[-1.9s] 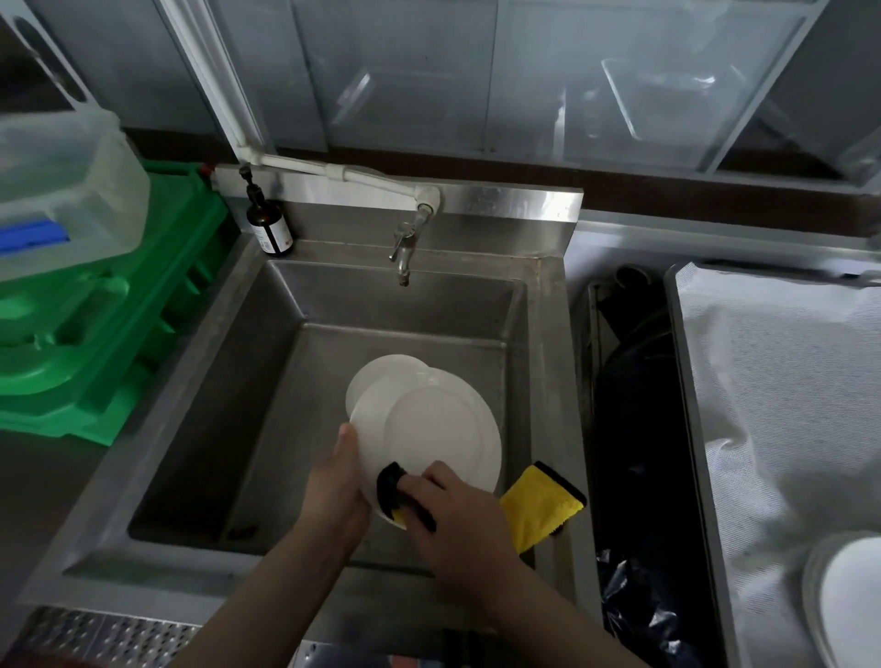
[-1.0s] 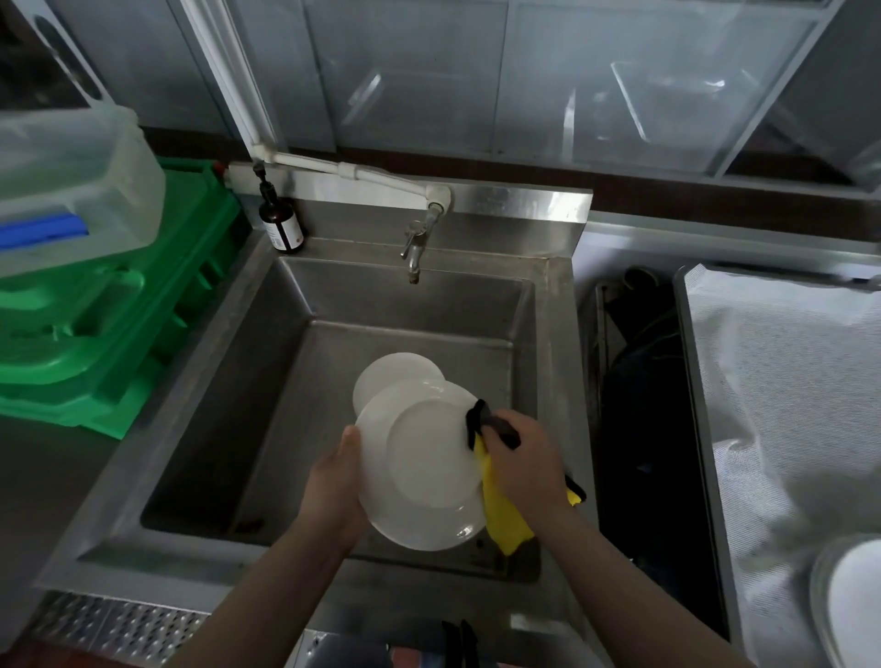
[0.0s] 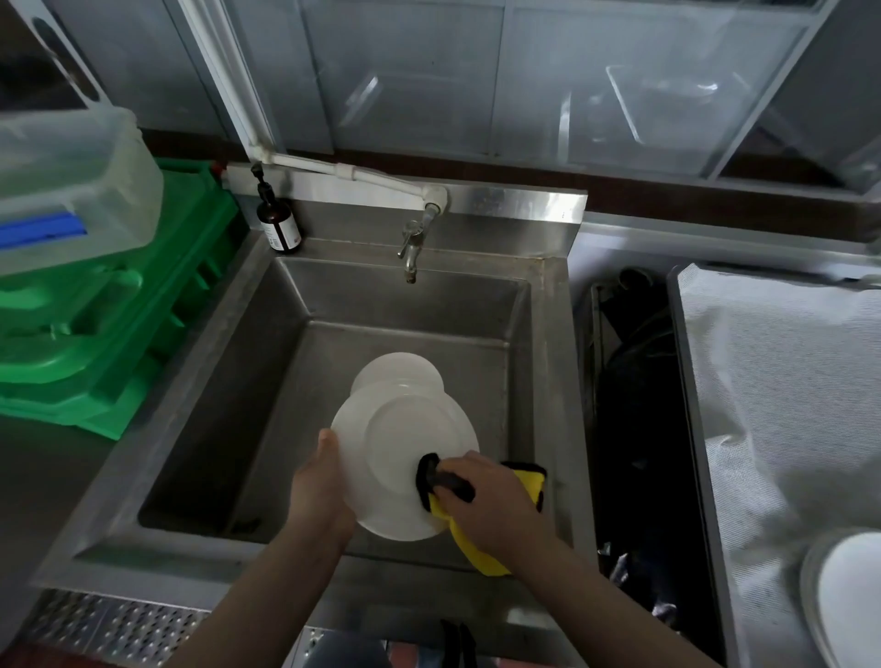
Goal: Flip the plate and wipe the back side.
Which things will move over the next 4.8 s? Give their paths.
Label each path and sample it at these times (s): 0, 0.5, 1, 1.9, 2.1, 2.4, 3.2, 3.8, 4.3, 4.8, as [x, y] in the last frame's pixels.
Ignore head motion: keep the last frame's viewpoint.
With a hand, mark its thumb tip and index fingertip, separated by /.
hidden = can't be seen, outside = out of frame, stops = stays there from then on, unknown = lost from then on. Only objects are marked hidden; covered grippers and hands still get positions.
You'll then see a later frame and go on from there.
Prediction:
white round plate: [405, 460] [399, 445] [406, 449] [413, 464] [405, 463] [397, 458] [392, 442] [405, 453] [410, 454] [417, 456]
yellow and black cloth: [482, 518] [423, 528] [466, 491] [504, 483] [490, 511] [464, 523] [484, 514] [573, 495] [567, 510] [567, 511]
left hand: [332, 425]/[353, 441] [325, 422]/[341, 431] [331, 425]/[350, 432] [336, 431]/[357, 441] [330, 435]/[341, 445] [325, 439]/[334, 448] [318, 433]/[325, 443] [329, 432]/[342, 438] [336, 425]/[356, 431] [340, 424]/[365, 429]
right hand: [437, 484]/[432, 472] [422, 538]/[412, 514] [456, 466]/[452, 449] [488, 439]/[485, 440] [474, 470]/[470, 460] [455, 501]/[453, 479] [481, 473]/[481, 463] [591, 433]/[598, 414] [617, 462]/[615, 455] [614, 482]/[629, 497]

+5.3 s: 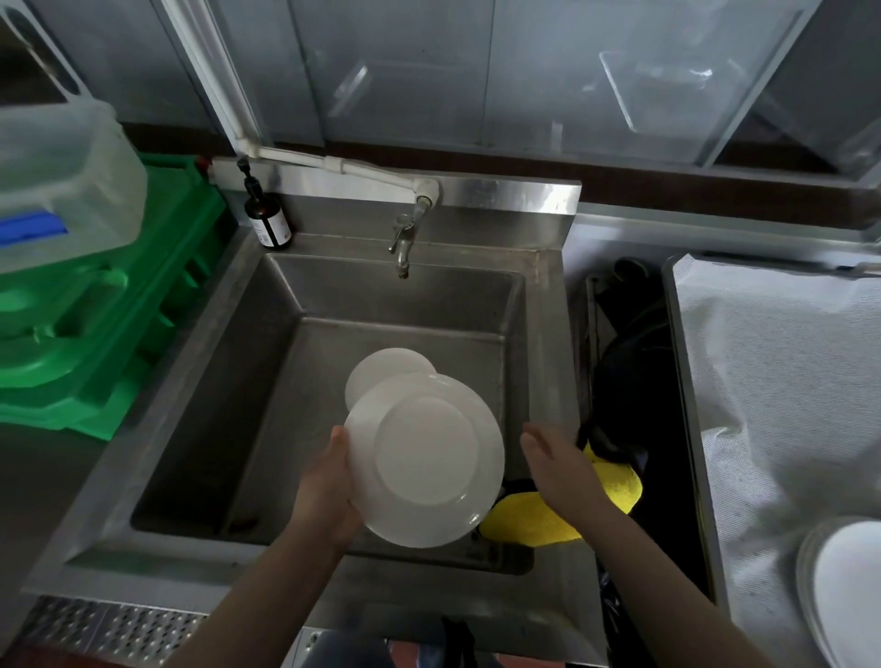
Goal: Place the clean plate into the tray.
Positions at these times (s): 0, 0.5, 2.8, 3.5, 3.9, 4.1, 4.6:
white round plate: [423, 460] [429, 462] [439, 482] [444, 569] [511, 603] [563, 600] [722, 585]
left hand: [339, 425]/[367, 428] [349, 421]/[377, 424] [351, 477]/[374, 441] [345, 594]/[373, 583] [424, 661]/[437, 569] [495, 651]/[505, 582] [738, 589]/[662, 544]
right hand: [525, 435]/[521, 425] [500, 421]/[483, 433] [513, 452]/[500, 438] [544, 608]/[538, 565] outside/[616, 657] outside outside

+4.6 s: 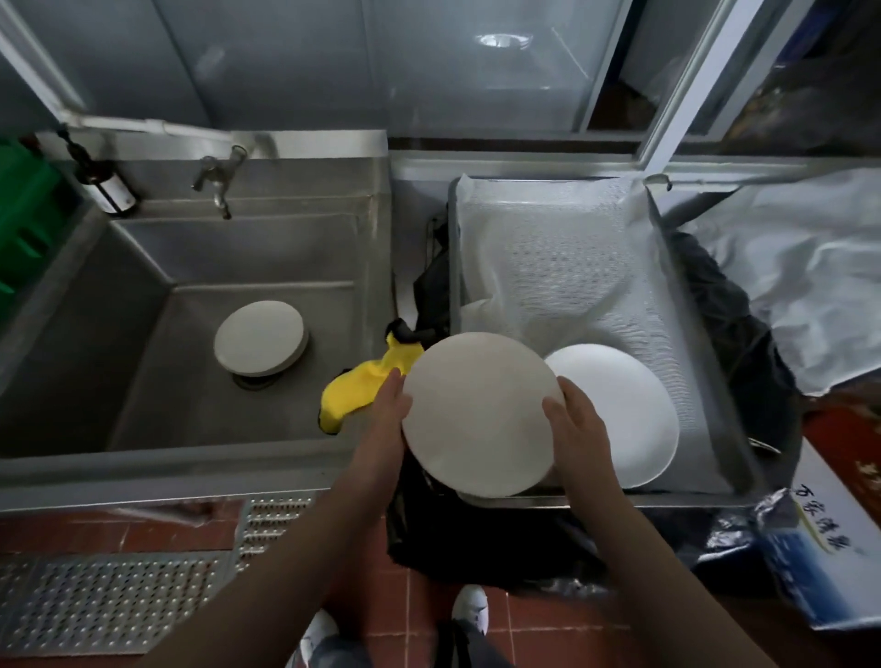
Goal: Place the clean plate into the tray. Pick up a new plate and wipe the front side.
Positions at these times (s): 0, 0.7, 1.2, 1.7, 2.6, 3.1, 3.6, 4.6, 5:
white round plate: [483, 415] [581, 420] [582, 421] [581, 425] [616, 422] stops
left hand: [416, 373]/[410, 378] [574, 399]/[539, 377] [568, 396]/[532, 377] [566, 411]/[527, 374] [389, 384]/[410, 392] [205, 389]/[216, 395] [183, 382]/[195, 381] [227, 357]/[228, 373] [232, 365]/[231, 374]
right hand: [548, 398]/[541, 379] [660, 394]/[669, 382] [663, 393]/[675, 380] [652, 402]/[676, 384] [512, 382]/[499, 373] [330, 379]/[308, 377] [298, 363]/[285, 360] [296, 338]/[299, 339] [297, 335]/[304, 336]

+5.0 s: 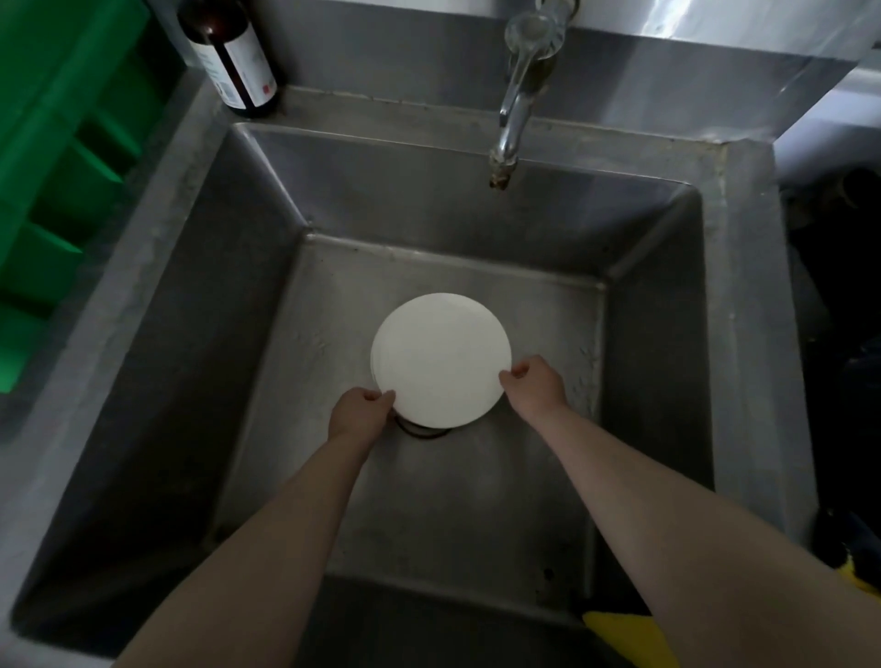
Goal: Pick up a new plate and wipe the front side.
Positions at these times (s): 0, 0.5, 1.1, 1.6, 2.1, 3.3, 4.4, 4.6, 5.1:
yellow and black cloth: [647, 639] [647, 639] [647, 639] [647, 639] [647, 639] [647, 639] [786, 624] [808, 649] outside
white round plate: [443, 359] [443, 368] [458, 431] [472, 489] [492, 533] [518, 575] [443, 607] [439, 594] [473, 614]
left hand: [393, 393]/[391, 409] [394, 405]/[395, 422] [402, 477]/[405, 482] [399, 528]/[406, 532] [401, 551]/[415, 543] [369, 635]/[418, 585] [253, 574]/[322, 552] [253, 564]/[322, 544] [292, 563]/[349, 547]
right hand: [503, 372]/[512, 375] [517, 383]/[512, 390] [532, 435]/[536, 450] [553, 475]/[548, 506] [592, 513]/[579, 537] [719, 659]/outside outside/[646, 624] outside/[670, 652] outside

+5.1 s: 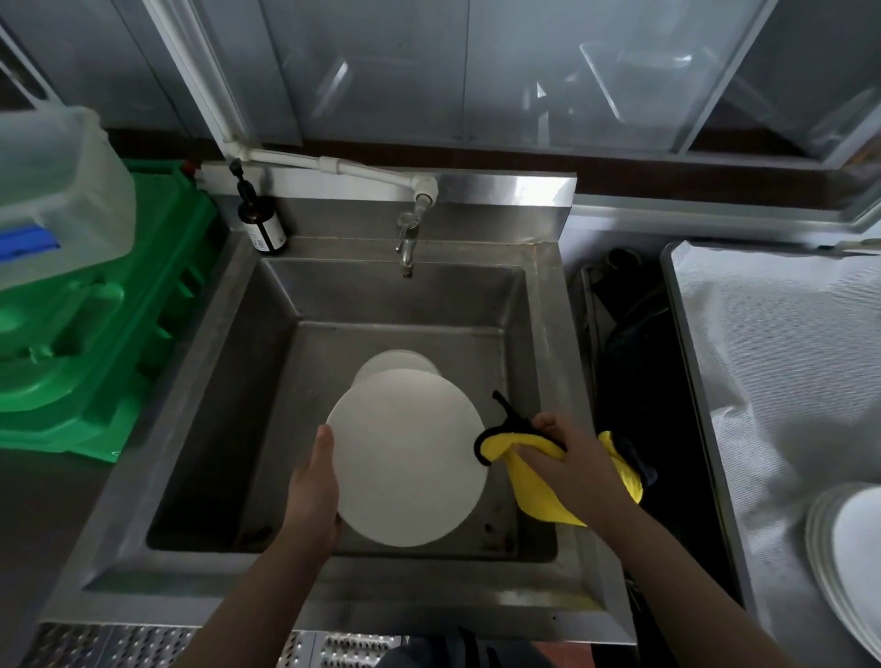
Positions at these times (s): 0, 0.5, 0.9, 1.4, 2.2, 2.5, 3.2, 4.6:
yellow and black cloth: [551, 479] [526, 450] [524, 447] [534, 464] [555, 475] [558, 478] [548, 488] [536, 485]
white round plate: [407, 457] [445, 466] [453, 471] [452, 474] [461, 498] [462, 492] [447, 481] [476, 475]
left hand: [326, 425]/[348, 433] [372, 411]/[393, 426] [382, 413]/[403, 432] [392, 419]/[414, 443] [412, 425]/[424, 466] [405, 425]/[414, 467] [382, 429]/[400, 467] [439, 463]/[456, 461]
right hand: [515, 445]/[528, 427] [529, 397]/[534, 378] [512, 428]/[513, 412] [501, 421]/[510, 402] [464, 430]/[457, 413] [481, 431]/[473, 411] [510, 463]/[505, 443] [461, 442]/[460, 426]

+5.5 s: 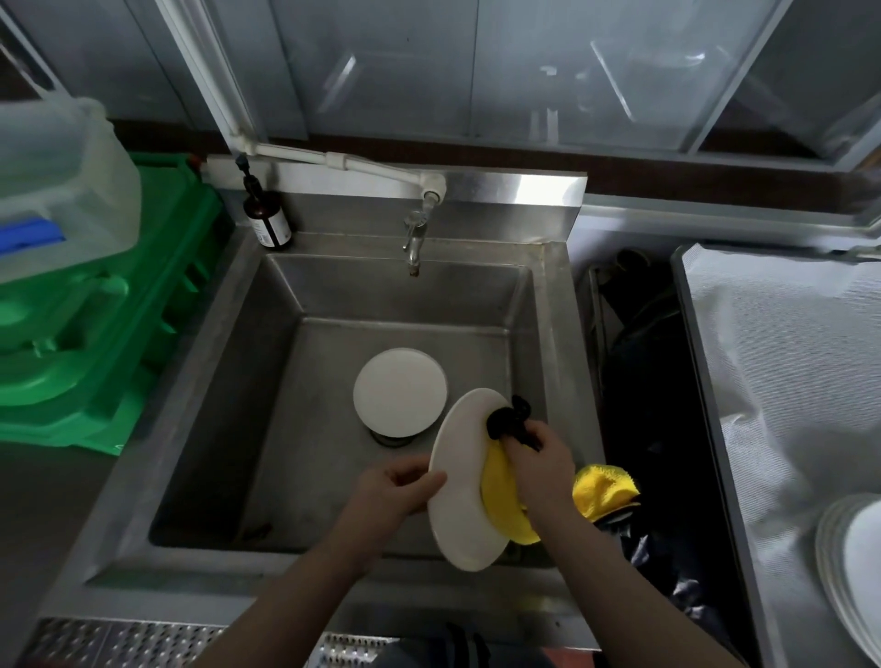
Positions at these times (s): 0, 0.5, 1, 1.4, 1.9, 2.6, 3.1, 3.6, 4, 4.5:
yellow and black cloth: [530, 485] [519, 491] [509, 499] [518, 505] [529, 509] [518, 507] [500, 509] [500, 512] [507, 513] [524, 512]
white round plate: [474, 479] [478, 479] [480, 478] [468, 484] [464, 480] [466, 478] [466, 472] [460, 475] stops
left hand: [442, 475]/[453, 463] [447, 464]/[459, 458] [445, 462]/[459, 465] [430, 467]/[447, 468] [421, 469]/[436, 464] [421, 465]/[440, 462] [418, 460]/[439, 458] [412, 460]/[430, 456] [404, 459]/[421, 460] [407, 461]/[423, 457]
right hand: [507, 431]/[507, 429] [469, 443]/[467, 432] [455, 456]/[454, 451] [479, 450]/[478, 445] [522, 450]/[522, 450] [485, 448]/[489, 444] [435, 465]/[438, 461] [448, 459]/[451, 462] [468, 458]/[474, 465] [509, 460]/[511, 463]

